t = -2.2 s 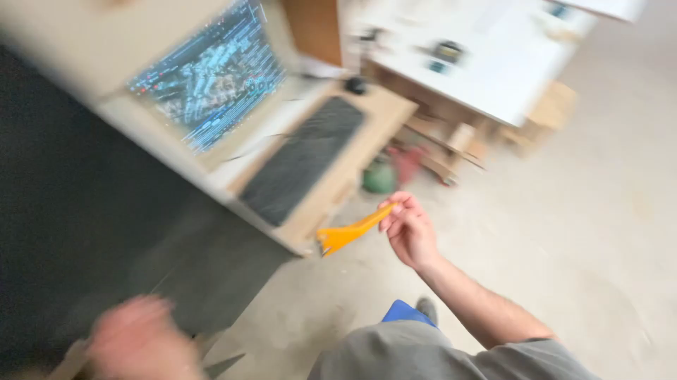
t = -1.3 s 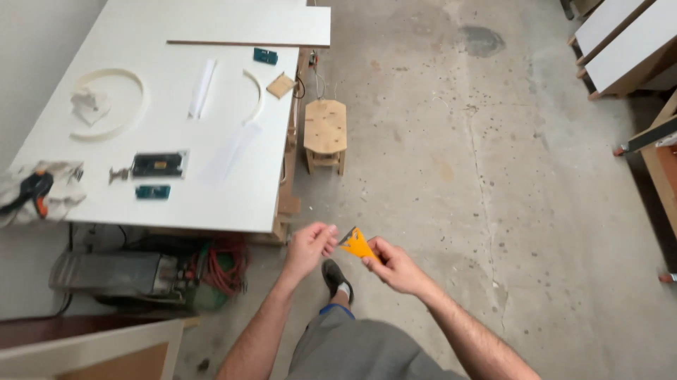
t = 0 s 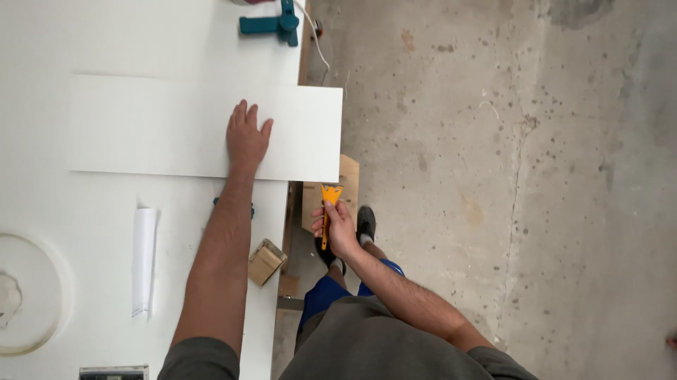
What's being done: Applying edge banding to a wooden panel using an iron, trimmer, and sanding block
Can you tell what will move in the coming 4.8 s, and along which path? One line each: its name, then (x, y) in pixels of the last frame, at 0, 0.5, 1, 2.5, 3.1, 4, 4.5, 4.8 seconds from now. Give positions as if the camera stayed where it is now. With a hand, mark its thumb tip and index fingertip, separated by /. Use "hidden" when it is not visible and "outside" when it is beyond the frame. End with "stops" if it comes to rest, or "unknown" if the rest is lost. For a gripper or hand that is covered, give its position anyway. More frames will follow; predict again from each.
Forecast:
orange scraper: (329, 207) (325, 200) (327, 186) (356, 89) (350, 134) (347, 133) (341, 199) (350, 219)
left hand: (270, 123)/(256, 110) (266, 119)/(252, 107) (265, 119)/(251, 106) (266, 119)/(254, 106) (265, 118)/(252, 105) (264, 119)/(252, 107) (273, 133)/(264, 121) (354, 204)/(351, 199)
right hand: (328, 204)/(322, 206) (325, 198)/(320, 199) (327, 181)/(321, 184) (350, 90)/(347, 95) (333, 144)/(341, 148) (330, 140)/(339, 145) (331, 204)/(337, 204) (345, 229)/(349, 225)

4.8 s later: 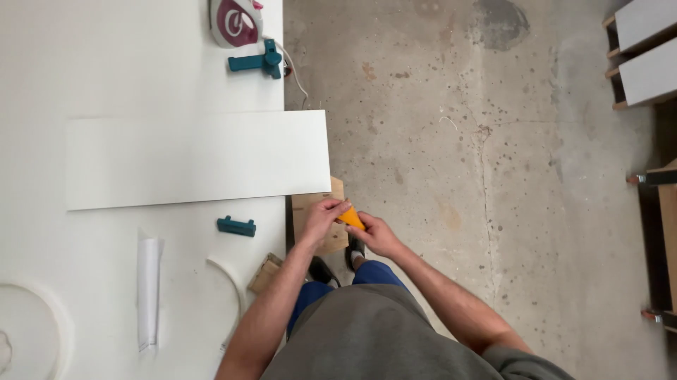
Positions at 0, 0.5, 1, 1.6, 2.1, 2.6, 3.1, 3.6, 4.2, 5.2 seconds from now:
orange scraper: (352, 218) (269, 251) (200, 240) (216, 240) stops
left hand: (353, 206)/(349, 204) (361, 243)/(343, 229) (338, 269)/(331, 283) (422, 46)/(449, 37) outside outside outside outside outside (370, 166)/(364, 168)
right hand: (349, 228)/(351, 225) (275, 257)/(273, 239) (219, 244)/(219, 239) (451, 77)/(438, 55) outside outside outside outside outside (331, 136)/(335, 135)

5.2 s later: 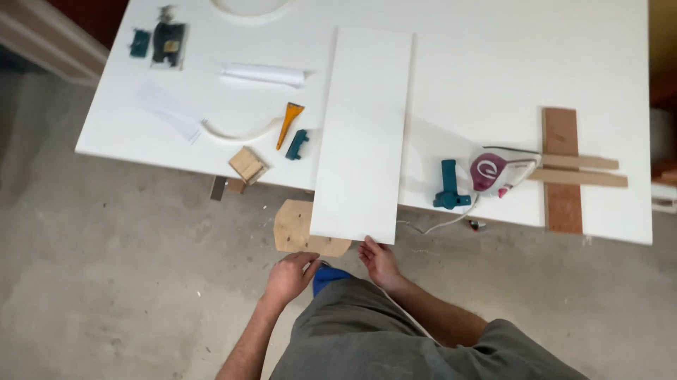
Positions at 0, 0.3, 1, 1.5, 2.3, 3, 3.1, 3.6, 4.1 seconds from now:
wooden sanding block: (248, 165) (248, 165) (243, 164) (260, 212) (309, 232) (374, 238) (366, 237) (357, 236) (350, 229)
left hand: (316, 260)/(317, 255) (299, 212)/(302, 208) (222, 171)/(253, 157) (249, 216)/(275, 210) (367, 186)/(386, 171) stops
right hand: (367, 235)/(369, 240) (345, 231)/(350, 239) (287, 226)/(297, 231) (235, 215)/(262, 219) (298, 224)/(312, 232) (356, 232)/(369, 236) (348, 228)/(362, 233) (342, 230)/(356, 233) (342, 224)/(354, 224)

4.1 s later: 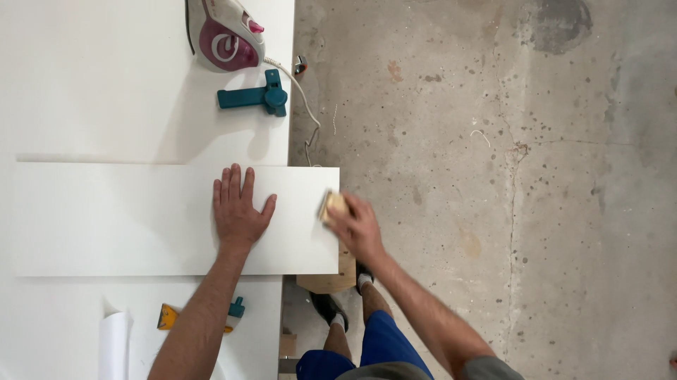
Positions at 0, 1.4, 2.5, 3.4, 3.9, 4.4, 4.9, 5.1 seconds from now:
white laminated panel: (177, 220) (177, 220) (177, 220) (177, 220) (184, 229) (153, 209) (151, 163) (169, 196)
wooden sanding block: (333, 207) (337, 229) (275, 359) stops
left hand: (276, 193)/(252, 168) (275, 194)/(252, 171) (275, 190)/(253, 168) (276, 192)/(255, 171) (287, 279)/(279, 253) (253, 232)/(250, 225) (180, 150)/(152, 137) (219, 155)/(187, 148)
right hand: (329, 218)/(328, 203) (332, 243)/(330, 230) (344, 259)/(325, 249) (355, 226)/(345, 231) (330, 228)/(333, 238) (331, 210)/(337, 175) (323, 174)/(327, 173) (332, 199)/(333, 201)

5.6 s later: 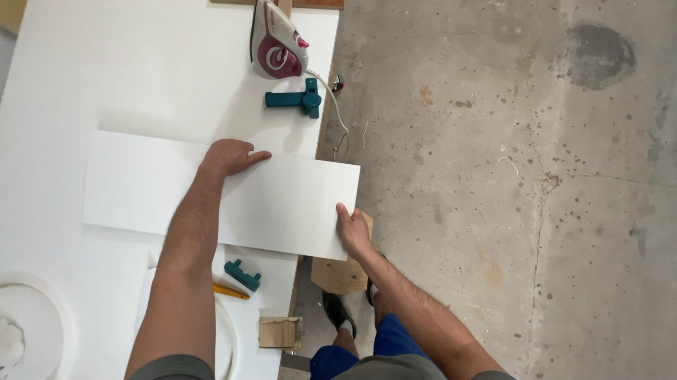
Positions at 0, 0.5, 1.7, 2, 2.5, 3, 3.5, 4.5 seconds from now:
small teal edge trimmer: (242, 275) (242, 275) (316, 270) (344, 264) (341, 249) (348, 163) (381, 165) (221, 255)
left hand: (271, 154)/(248, 159) (273, 150)/(251, 146) (308, 186)/(294, 164) (304, 186)/(291, 164) stops
right hand: (342, 203)/(341, 213) (341, 197)/(341, 205) (324, 275)/(332, 243) (357, 255)/(363, 241) (348, 244)/(356, 232) (352, 161)/(361, 152) (392, 162)/(399, 150) (277, 350)/(270, 335)

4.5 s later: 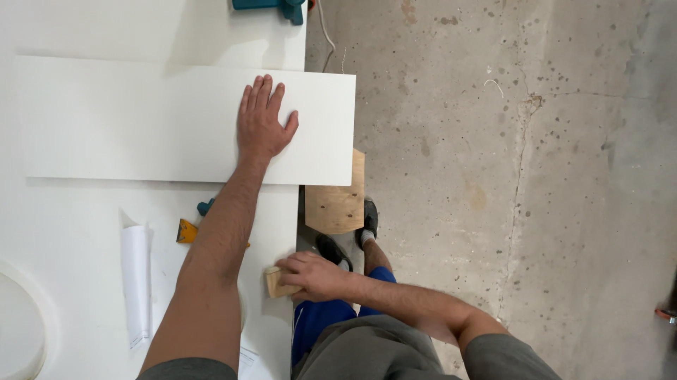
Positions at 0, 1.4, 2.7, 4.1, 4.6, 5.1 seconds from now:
wooden sanding block: (282, 281) (354, 101) (349, 133) (346, 72) (347, 66) (349, 57)
right hand: (292, 293)/(284, 279) (351, 129)/(353, 109) (349, 155)/(349, 138) (347, 99)/(342, 80) (344, 103)/(340, 80) (348, 87)/(345, 64)

